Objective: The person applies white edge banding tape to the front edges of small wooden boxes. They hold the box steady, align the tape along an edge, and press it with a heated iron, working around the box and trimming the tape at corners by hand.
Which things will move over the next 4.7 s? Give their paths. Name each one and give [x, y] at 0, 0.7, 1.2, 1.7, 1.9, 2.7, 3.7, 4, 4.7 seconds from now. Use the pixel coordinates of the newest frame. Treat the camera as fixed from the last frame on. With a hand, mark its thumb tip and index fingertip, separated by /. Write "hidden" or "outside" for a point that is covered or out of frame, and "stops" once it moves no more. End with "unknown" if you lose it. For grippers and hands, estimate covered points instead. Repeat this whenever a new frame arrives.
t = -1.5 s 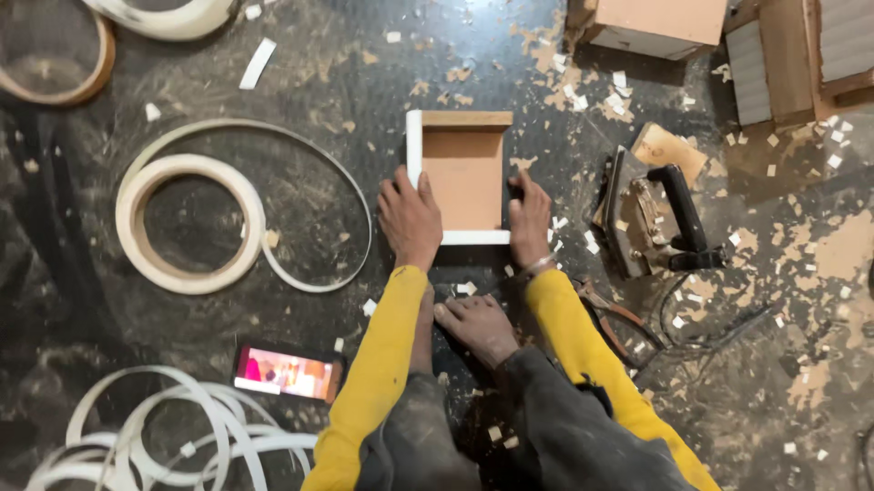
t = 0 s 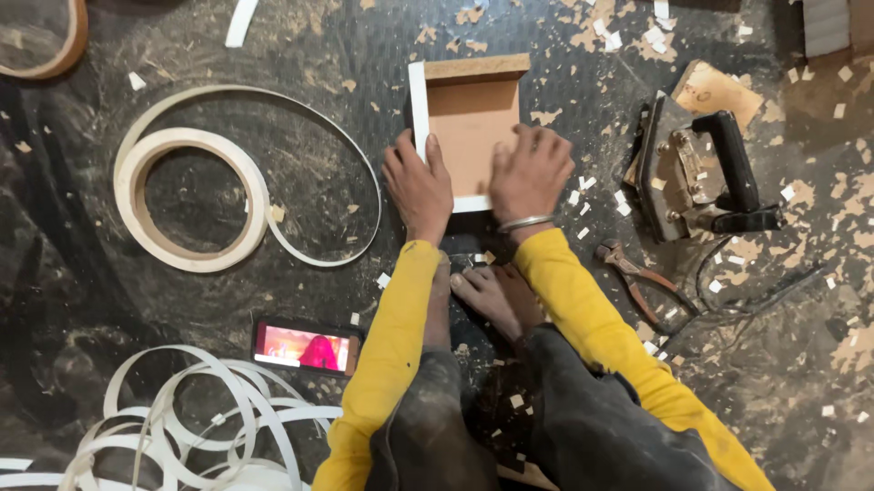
small wooden box with white edges: [470, 134] [474, 129] [498, 136] [501, 154] [486, 137] [458, 130] stops
white edge banding tape roll with loose end: [250, 184] [250, 184] [250, 184] [250, 184] [253, 181] [253, 216] stops
old iron with black handle: [699, 175] [699, 175] [699, 175] [699, 175] [699, 175] [699, 175] [699, 175] [696, 175] [545, 203]
left hand: [433, 138]/[410, 132] [406, 140]/[414, 135] [438, 116]/[440, 101] [293, 259]/[309, 216] [305, 259]/[305, 252] [464, 202]/[459, 198] [475, 214]/[475, 201] [467, 215]/[470, 199] [480, 214]/[478, 194]
right hand: [504, 145]/[518, 132] [534, 132]/[523, 117] [515, 182]/[510, 168] [590, 141]/[544, 131] [559, 152]/[533, 143] [514, 213]/[510, 185] [536, 202]/[544, 159] [703, 147]/[756, 132] [548, 188]/[576, 170]

